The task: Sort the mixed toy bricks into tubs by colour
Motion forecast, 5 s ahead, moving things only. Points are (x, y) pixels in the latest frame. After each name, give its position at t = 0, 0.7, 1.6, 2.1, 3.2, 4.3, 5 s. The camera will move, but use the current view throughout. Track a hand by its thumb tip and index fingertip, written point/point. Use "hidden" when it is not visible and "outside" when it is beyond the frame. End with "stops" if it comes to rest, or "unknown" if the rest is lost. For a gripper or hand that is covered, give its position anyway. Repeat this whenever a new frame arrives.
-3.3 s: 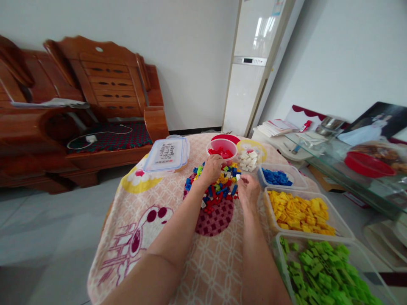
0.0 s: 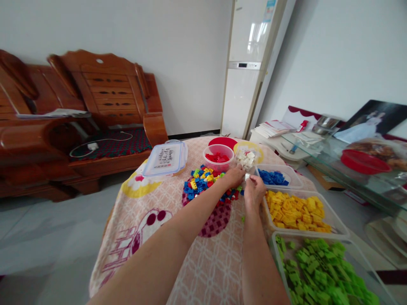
white toy brick: (247, 176) (249, 176) (254, 168) hidden hidden hidden hidden
white toy brick: hidden hidden hidden (199, 198) (199, 198) (212, 190) hidden
left hand: (241, 177)/(242, 178) (241, 172)/(242, 169) (221, 170)/(226, 168) (206, 166)/(209, 166) (195, 169)/(198, 167) (196, 172)/(200, 169) (196, 172)/(200, 169)
right hand: (249, 178)/(247, 176) (250, 178)/(249, 175) (251, 174)/(252, 169) (249, 178)/(246, 175) (203, 195)/(203, 198) (212, 181)/(210, 181) (200, 203)/(202, 204)

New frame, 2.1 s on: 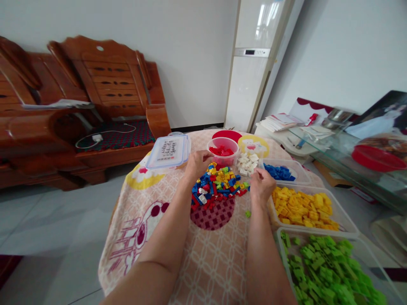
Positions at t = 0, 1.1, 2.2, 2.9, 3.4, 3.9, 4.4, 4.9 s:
white toy brick: (202, 191) (203, 191) (216, 183) hidden hidden hidden hidden hidden
left hand: (210, 159)/(213, 159) (198, 162)/(202, 160) (199, 165)/(203, 162) stops
right hand: (254, 172)/(250, 169) (207, 188)/(207, 191) (216, 175)/(214, 175) (204, 196)/(205, 197) (244, 164)/(250, 160) (208, 182)/(201, 180) (210, 183)/(202, 175) (215, 181)/(209, 180)

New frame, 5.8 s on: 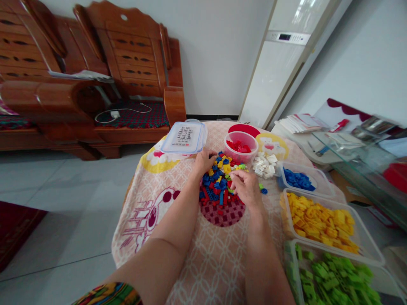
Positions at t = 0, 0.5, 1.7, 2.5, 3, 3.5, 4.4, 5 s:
right hand: (230, 175)/(225, 177) (231, 174)/(226, 170) (261, 166)/(269, 158) (223, 182)/(217, 182) (225, 189)/(223, 191) (250, 168)/(251, 165) (245, 171)/(247, 169) (225, 190)/(223, 192)

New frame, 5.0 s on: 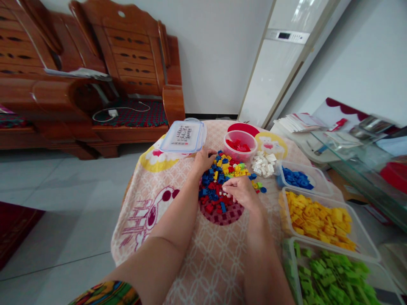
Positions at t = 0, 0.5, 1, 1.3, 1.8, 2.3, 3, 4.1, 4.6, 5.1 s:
right hand: (224, 189)/(222, 191) (222, 194)/(220, 195) (260, 166)/(266, 163) (250, 170)/(248, 169) (226, 194)/(221, 197) (225, 190)/(220, 194) (265, 166)/(267, 162) (246, 195)/(243, 196) (245, 181)/(244, 182) (269, 168)/(271, 163)

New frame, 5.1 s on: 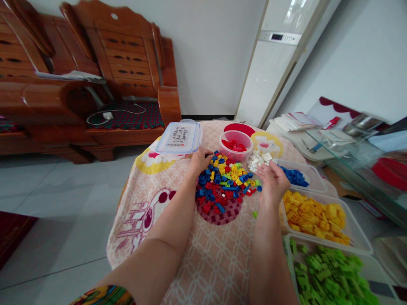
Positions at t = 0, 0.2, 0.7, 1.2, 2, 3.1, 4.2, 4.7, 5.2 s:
right hand: (265, 166)/(266, 162) (256, 170)/(252, 169) (254, 190)/(248, 192) (255, 190)/(248, 191) (255, 190)/(248, 191) (253, 191)/(248, 193) (249, 195)/(247, 196) (248, 185)/(245, 185) (261, 165)/(262, 160)

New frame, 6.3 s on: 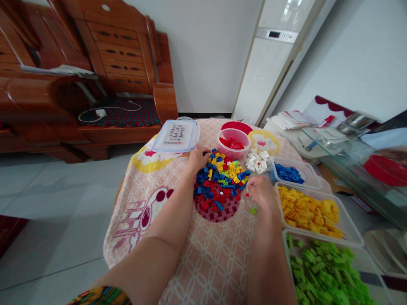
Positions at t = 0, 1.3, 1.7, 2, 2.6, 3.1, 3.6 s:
right hand: (251, 189)/(245, 191) (261, 163)/(261, 160) (269, 156)/(267, 157) (264, 161)/(264, 159) (260, 161)/(261, 159) (260, 144)/(259, 145) (238, 169)/(235, 170)

